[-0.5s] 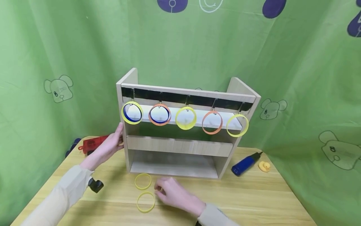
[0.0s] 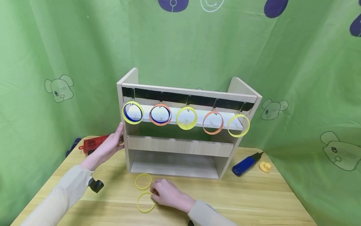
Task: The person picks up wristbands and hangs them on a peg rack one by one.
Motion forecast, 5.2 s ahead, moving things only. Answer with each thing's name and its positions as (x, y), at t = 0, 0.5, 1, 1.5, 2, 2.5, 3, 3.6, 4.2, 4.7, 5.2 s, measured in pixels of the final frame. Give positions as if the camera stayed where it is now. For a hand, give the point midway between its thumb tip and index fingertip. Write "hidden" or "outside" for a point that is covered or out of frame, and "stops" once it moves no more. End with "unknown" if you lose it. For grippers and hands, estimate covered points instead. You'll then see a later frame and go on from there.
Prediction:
yellow wristband: (146, 202) (158, 199) (179, 165) (212, 125) stops
yellow wristband: (143, 181) (143, 181) (143, 181) (143, 181) (143, 181) (143, 181) (143, 181) (144, 181) (147, 187) (168, 180) (202, 153)
right hand: (162, 193) (166, 186) (188, 154) (224, 115) (227, 113) (200, 140) (165, 179) (161, 178) (163, 179) (180, 168) (216, 142)

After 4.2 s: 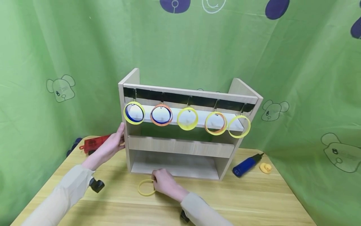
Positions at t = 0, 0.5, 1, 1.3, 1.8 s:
yellow wristband: (148, 187) (168, 180) (203, 154) (229, 134) (240, 125)
right hand: (164, 180) (181, 169) (217, 142) (244, 123) (254, 114)

